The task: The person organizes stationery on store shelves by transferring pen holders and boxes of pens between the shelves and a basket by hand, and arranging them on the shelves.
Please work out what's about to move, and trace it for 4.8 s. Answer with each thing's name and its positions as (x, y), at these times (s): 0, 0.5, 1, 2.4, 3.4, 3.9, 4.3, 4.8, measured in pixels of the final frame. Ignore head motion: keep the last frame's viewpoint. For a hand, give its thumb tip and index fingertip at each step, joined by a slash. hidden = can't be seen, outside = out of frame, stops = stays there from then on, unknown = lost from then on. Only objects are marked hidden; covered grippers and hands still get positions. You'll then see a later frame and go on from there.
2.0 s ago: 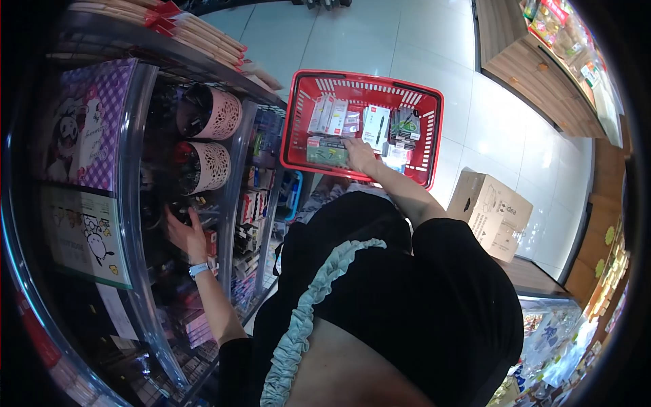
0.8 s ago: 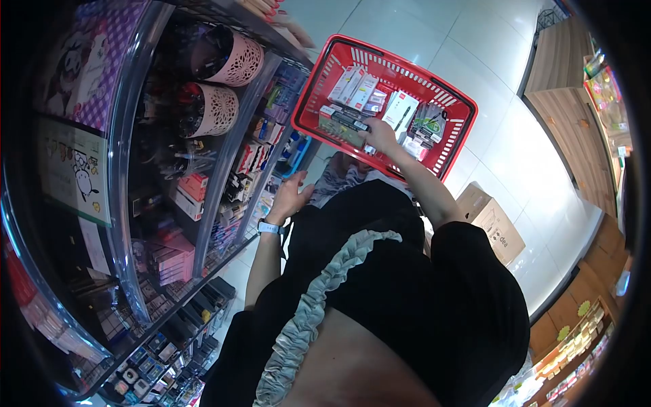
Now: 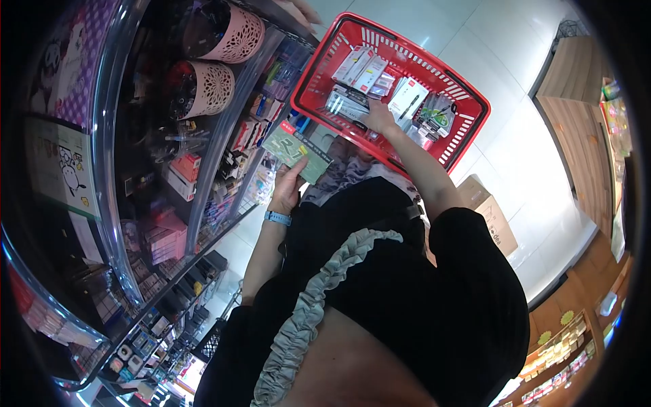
green R1 pen box: (298, 151) (300, 157) (299, 156) (278, 159) (277, 164) (237, 182) (192, 208) hidden
green R1 pen box: hidden hidden (351, 106) (296, 133) (285, 150) (242, 171) (195, 198) hidden
white and black gel pen box: (348, 104) (351, 106) (389, 130) hidden hidden hidden hidden hidden
left hand: (304, 159)/(304, 154) (304, 163)/(303, 158) (306, 163)/(306, 158) (284, 161)/(293, 152) (286, 169)/(291, 156) (244, 189)/(252, 176) (195, 215)/(199, 199) (152, 179)/(155, 171)
right hand: (363, 117)/(368, 101) (369, 116)/(371, 107) (398, 125)/(400, 117) (317, 136)/(312, 121) (305, 161)/(296, 140) (261, 185)/(249, 161) (218, 210)/(203, 187) (198, 210)/(189, 191)

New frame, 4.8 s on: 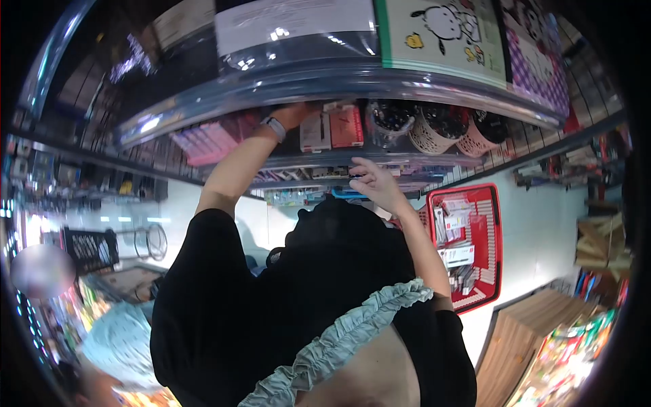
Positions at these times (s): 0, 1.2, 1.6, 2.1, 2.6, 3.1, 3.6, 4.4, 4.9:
stack of white and black gel pen boxes: hidden (440, 228) (440, 228) (440, 228) (441, 225) (432, 221) (438, 224) (462, 233) (453, 240)
left hand: (317, 95)/(321, 94) (335, 78)/(341, 76) (329, 88)/(330, 80) (326, 95)/(322, 81) (367, 172)/(365, 147) (368, 240)/(366, 220) (374, 244)/(375, 230) (459, 250)/(455, 218) (443, 257)/(438, 229)
right hand: (354, 184)/(356, 160) (352, 179)/(355, 173) (360, 183)/(365, 175) (416, 207)/(415, 203) (445, 238)/(449, 236) (432, 236)/(443, 226) (442, 239)/(447, 228) (469, 255)/(483, 223) (464, 242)/(473, 212)

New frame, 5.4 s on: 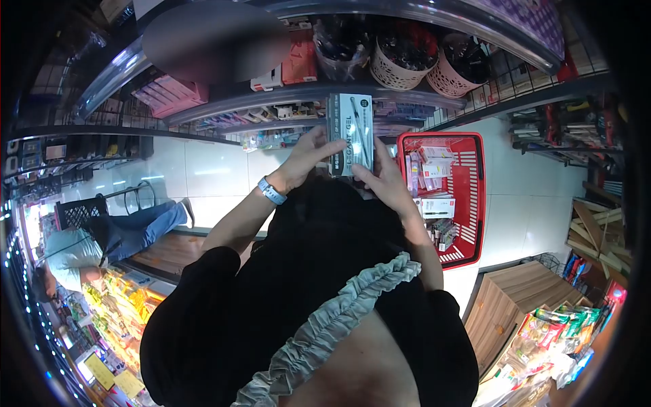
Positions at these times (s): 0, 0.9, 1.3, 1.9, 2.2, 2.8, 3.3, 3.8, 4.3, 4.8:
stack of white and black gel pen boxes: (350, 134) (267, 54) hidden hidden hidden hidden hidden hidden hidden hidden
left hand: (343, 143)/(342, 132) (244, 50)/(248, 41) (254, 28)/(257, 14) (260, 10)/(269, 7) (261, 9)/(270, 6) (262, 6)/(273, 5) (272, 4)/(282, 5) (276, 12)/(284, 3) (279, 4)/outside (280, 23)/(284, 5)
right hand: (356, 167)/(369, 136) (272, 58)/(282, 51) (279, 26)/(286, 19) (290, 17)/(292, 17) (291, 17)/(288, 18) (275, 33)/(274, 37) (285, 43)/(292, 37) (290, 32)/(299, 22) (284, 30)/(297, 23) (288, 31)/(307, 21)

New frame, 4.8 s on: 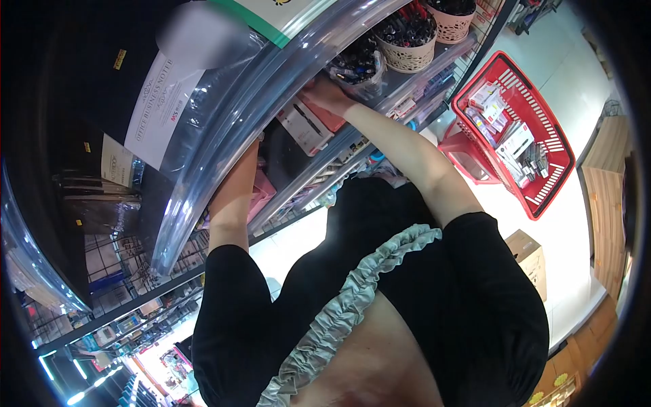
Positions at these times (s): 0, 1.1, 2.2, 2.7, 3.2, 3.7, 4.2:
white and black gel pen box: (512, 169) (512, 169) (512, 169) (508, 162) (509, 151) (495, 113) (404, 122)
left hand: (283, 85)/(272, 68) (276, 87)/(270, 79) (301, 84)/(300, 78) (419, 127)/(410, 110) (472, 154)/(468, 145) (502, 152)/(496, 135) (410, 151)/(407, 140)
right hand: (296, 87)/(302, 67) (296, 93)/(308, 68) (402, 132)/(395, 123) (520, 175)/(522, 166) (520, 161)/(519, 158) (523, 136)/(508, 131) (442, 140)/(428, 132)

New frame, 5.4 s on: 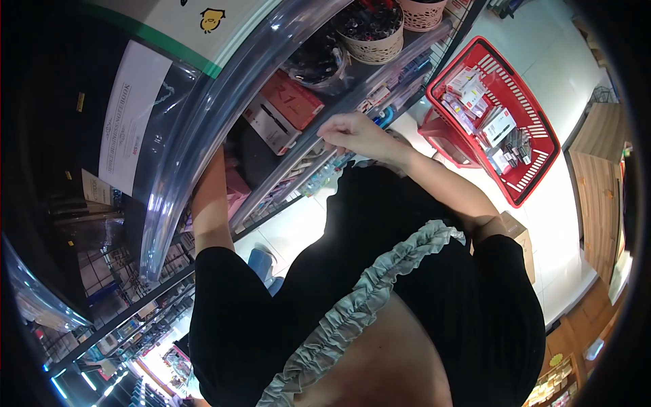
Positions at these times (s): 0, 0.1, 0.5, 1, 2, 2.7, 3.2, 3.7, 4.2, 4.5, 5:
stack of grey pen boxes with a green circle: (517, 147) (517, 147) (517, 147) (517, 145) (508, 134) (474, 117) (428, 123) (315, 133) hidden hidden hidden
left hand: (213, 76)/(210, 69) (217, 75)/(212, 69) (240, 83)/(226, 76) (264, 103)/(256, 90) (488, 147)/(486, 132) (508, 135)/(499, 114) (455, 139)/(441, 119) (299, 163)/(288, 150) (227, 121)/(224, 111) (233, 109)/(229, 102) (225, 98)/(223, 90)
right hand: (325, 137)/(321, 137) (329, 135)/(324, 136) (405, 120)/(399, 118) (524, 150)/(525, 151) (536, 154)/(529, 151) (522, 141)/(510, 112) (471, 149)/(454, 112) (328, 169)/(319, 144) (262, 130)/(259, 115) (268, 131)/(267, 119) (263, 127)/(259, 115)

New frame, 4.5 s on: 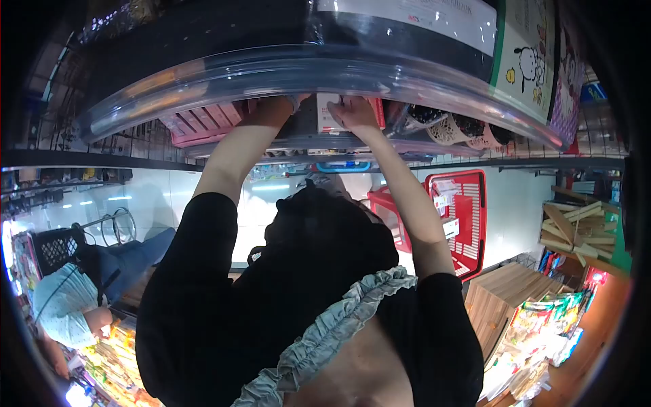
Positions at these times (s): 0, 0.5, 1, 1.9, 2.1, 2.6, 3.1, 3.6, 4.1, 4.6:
stack of grey pen boxes with a green circle: (443, 250) (443, 250) (443, 250) (443, 250) (443, 250) (444, 249) (440, 246) (462, 247) (421, 186) (364, 128)
left hand: (323, 61)/(322, 53) (323, 47)/(322, 39) (324, 44)/(324, 38) (322, 53)/(321, 55) (312, 51)/(314, 52) (364, 109)/(356, 92) (404, 209)/(408, 194) (438, 233)/(439, 222) (424, 215)/(424, 197) (357, 145)/(358, 137)
right hand: (333, 106)/(336, 96) (324, 98)/(325, 86) (331, 95)/(330, 70) (366, 152)/(363, 147) (434, 196)/(432, 191) (445, 252)/(436, 252) (451, 251)/(440, 255) (466, 267)/(462, 262) (443, 222)/(442, 201) (389, 160)/(386, 141)

